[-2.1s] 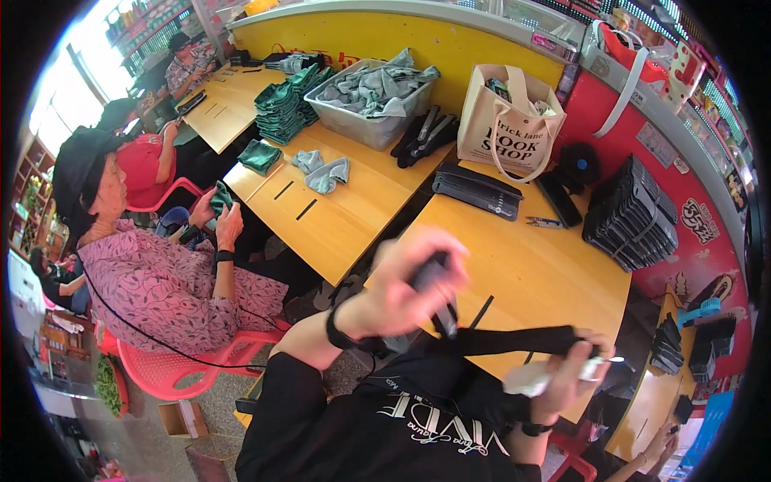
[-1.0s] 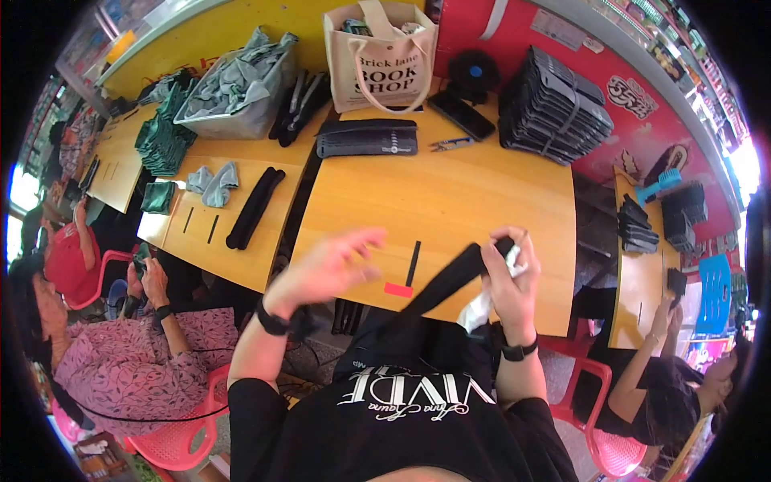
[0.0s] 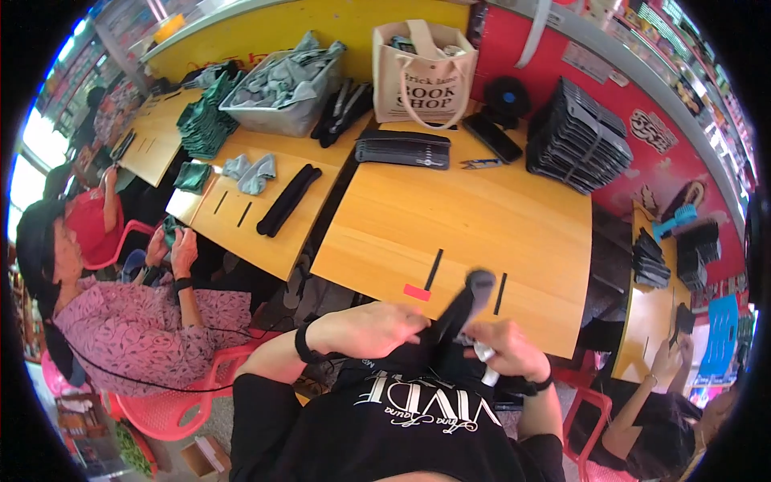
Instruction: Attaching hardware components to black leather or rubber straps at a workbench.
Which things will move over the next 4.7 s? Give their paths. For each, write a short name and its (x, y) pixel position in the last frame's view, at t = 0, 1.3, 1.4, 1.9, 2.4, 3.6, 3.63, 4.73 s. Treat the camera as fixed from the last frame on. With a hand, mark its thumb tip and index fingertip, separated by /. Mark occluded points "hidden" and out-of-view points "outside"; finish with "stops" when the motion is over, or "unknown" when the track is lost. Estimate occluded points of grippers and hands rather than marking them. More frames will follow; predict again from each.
bundle of gray-and-black straps: (460, 311) (487, 292) (490, 294) (474, 296) (464, 303) (472, 283) stops
glue applicator wrapped in white tissue: (485, 359) (517, 344) (520, 346) (511, 343) (506, 342) stops
left hand: (411, 337)/(420, 324) (387, 135)/(387, 128) (397, 138)/(395, 131) (416, 156)/(412, 136) (418, 155)/(411, 131) (397, 162)/(401, 136) (397, 160)/(400, 136) (391, 172)/(408, 158)
right hand: (469, 354)/(464, 333) (504, 339)/(502, 316) (506, 341)/(504, 319) (497, 342)/(495, 317) (491, 343)/(488, 317) (489, 329)/(486, 307) stops

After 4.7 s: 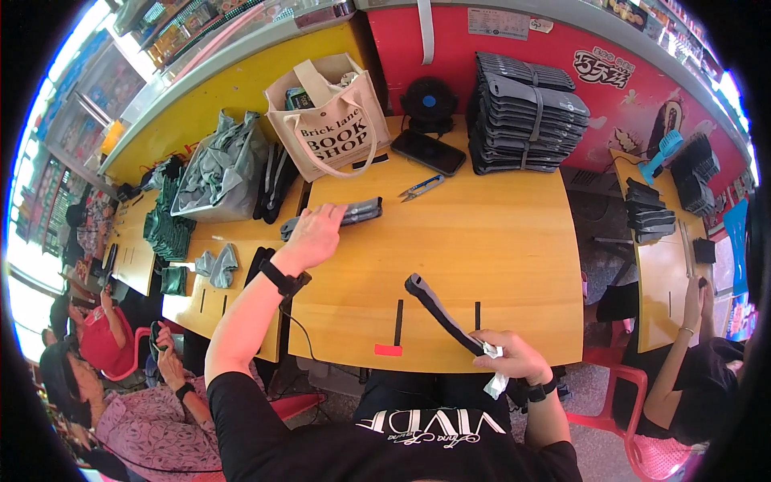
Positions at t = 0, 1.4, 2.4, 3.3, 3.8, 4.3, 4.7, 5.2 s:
bundle of gray-and-black straps: (445, 318) (451, 309) (460, 297) (460, 294) (462, 298) (443, 314) (415, 348) (398, 352)
glue applicator wrapped in white tissue: (494, 365) (496, 364) (498, 359) (498, 360) (500, 361) (492, 371) (468, 401) (456, 373)
left hand: (332, 229)/(343, 208) (355, 237)/(354, 217) (337, 215)/(325, 193) (353, 258)/(355, 207) (349, 246)/(357, 200) (385, 295)/(386, 247) (396, 326)/(410, 322) (398, 321)/(412, 314)
right hand: (475, 364)/(469, 340) (476, 361)/(471, 335) (480, 351)/(475, 326) (480, 349)/(474, 327) (483, 353)/(475, 333) (472, 363)/(462, 338) (441, 389)/(430, 376) (438, 348)/(432, 343)

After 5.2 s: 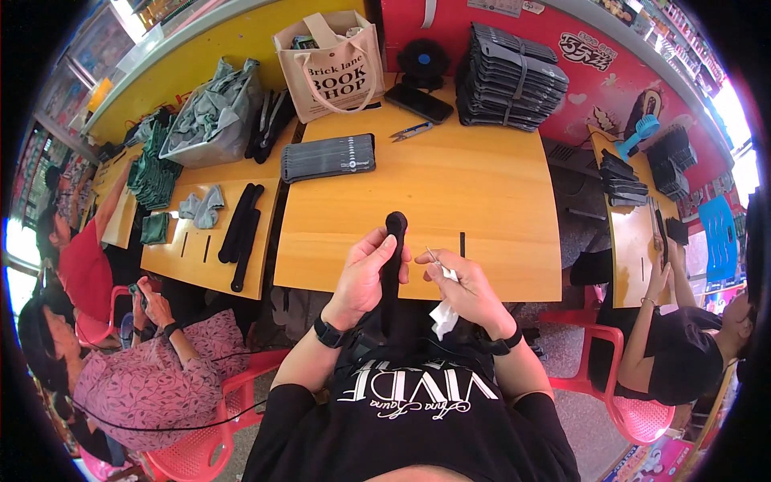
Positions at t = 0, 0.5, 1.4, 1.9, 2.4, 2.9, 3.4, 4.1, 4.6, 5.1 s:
bundle of gray-and-black straps: (392, 271) (422, 289) (410, 265) (393, 295) (391, 289) (393, 290) (396, 289) (396, 267) (407, 279) (385, 281)
glue applicator wrapped in white tissue: (447, 294) (463, 267) (430, 273) (428, 282) (424, 282) (422, 278) (422, 277) (421, 273) (431, 299) (437, 289)
left hand: (393, 238)/(405, 234) (419, 331)/(436, 335) (418, 261)/(423, 236) (396, 247)/(414, 242) (390, 243)/(410, 246) (393, 245)/(413, 248) (395, 244)/(415, 250) (407, 261)/(409, 268) (413, 279)/(410, 279) (385, 252)/(402, 253)
right hand: (430, 267)/(422, 265) (453, 242)/(446, 221) (416, 253)/(422, 231) (423, 275)/(423, 254) (424, 280)/(420, 255) (429, 283)/(425, 253) (429, 285)/(426, 251) (427, 275)/(427, 259) (422, 291)/(427, 286) (422, 279)/(425, 273)

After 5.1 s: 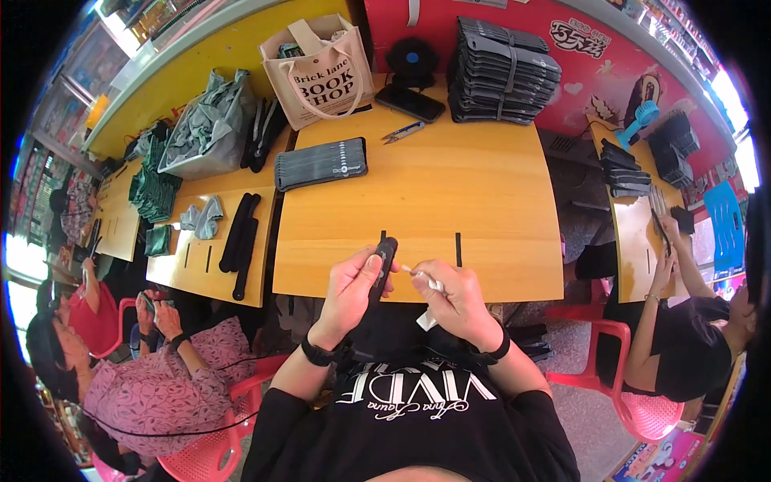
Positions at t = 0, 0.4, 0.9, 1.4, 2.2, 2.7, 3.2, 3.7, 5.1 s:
bundle of gray-and-black straps: (377, 287) (387, 291) (389, 292) (391, 300) (391, 302) (272, 233) (326, 259) (351, 263) (396, 289)
glue applicator wrapped in white tissue: (430, 293) (428, 281) (429, 280) (433, 303) (418, 282) (470, 321) (507, 196) (481, 228) (425, 270)
gray strap with white logo: hidden hidden hidden hidden hidden (398, 296) (469, 194) (468, 189) (470, 175)
left hand: (375, 258)/(394, 258) (388, 259)/(407, 253) (393, 261)/(409, 255) (403, 276)/(418, 272) (400, 264)/(415, 266) (229, 212)/(245, 206) (290, 217)/(310, 212) (327, 219)/(348, 214) (391, 246)/(416, 249)
right hand: (415, 284)/(418, 277) (423, 272)/(430, 274) (422, 272)/(429, 270) (412, 277)/(431, 283) (402, 289)/(433, 284) (476, 309)/(492, 315) (509, 160)/(509, 171) (473, 204)/(472, 187) (426, 273)/(423, 259)

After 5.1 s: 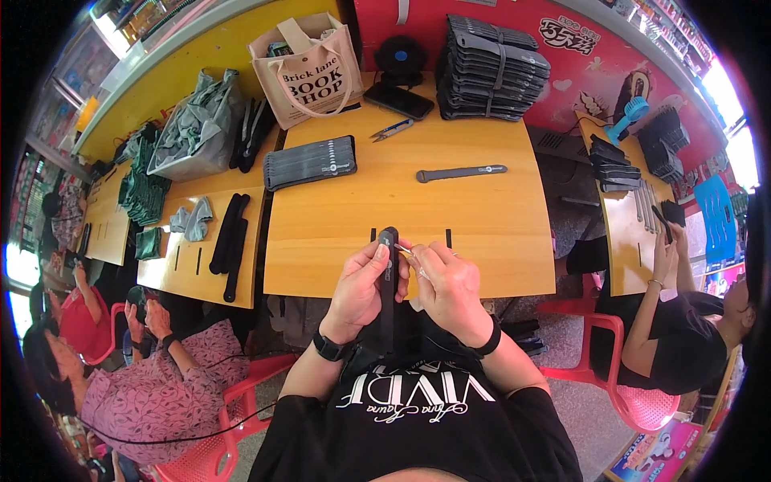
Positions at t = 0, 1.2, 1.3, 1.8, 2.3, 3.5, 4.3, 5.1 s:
bundle of gray-and-black straps: (388, 287) (395, 250) (398, 242) (390, 246) (392, 266) (384, 300) (395, 272) (377, 296)
glue applicator wrapped in white tissue: (417, 268) (418, 269) (420, 263) (415, 266) (432, 286) (437, 287) (428, 301) (424, 281)
left hand: (382, 244)/(407, 246) (399, 252)/(397, 267) (400, 251)/(398, 265) (395, 253)/(390, 265) (397, 276)/(399, 263) (390, 271)/(410, 281) (402, 280)/(403, 270) (386, 261)/(396, 253)
right hand: (418, 270)/(414, 256) (424, 264)/(418, 255) (420, 257)/(416, 250) (416, 251)/(415, 247) (411, 266)/(434, 269) (410, 280)/(423, 283) (412, 279)/(428, 289) (399, 269)/(421, 270)

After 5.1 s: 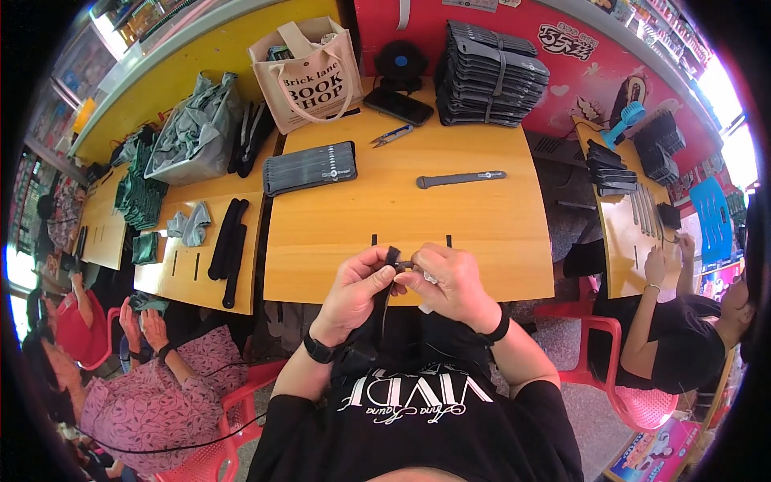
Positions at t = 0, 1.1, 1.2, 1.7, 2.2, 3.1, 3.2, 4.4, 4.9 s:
bundle of gray-and-black straps: (381, 301) (197, 258) (211, 263) (285, 266) (341, 241) (382, 169) (382, 168) (379, 266) (384, 270)
glue applicator wrapped in white tissue: (428, 287) (538, 278) (541, 252) (543, 242) (497, 266) hidden hidden (427, 289) (418, 300)
gray strap with white logo: hidden (525, 264) (516, 232) (488, 221) (488, 212) (483, 172) (483, 172) (481, 182) (481, 182)
left hand: (390, 267)/(399, 259) (152, 249)/(160, 244) (155, 239)/(168, 234) (285, 221)/(296, 225) (355, 243)/(356, 240) (452, 167)/(437, 156) (452, 167)/(437, 155) (409, 270)/(408, 262) (416, 276)/(417, 272)
right hand: (402, 275)/(424, 276) (577, 240)/(565, 270) (557, 210)/(553, 236) (540, 209)/(548, 226) (500, 244)/(484, 214) (484, 203)/(474, 176) (485, 203)/(472, 175) (451, 244)/(407, 246) (408, 290)/(402, 250)

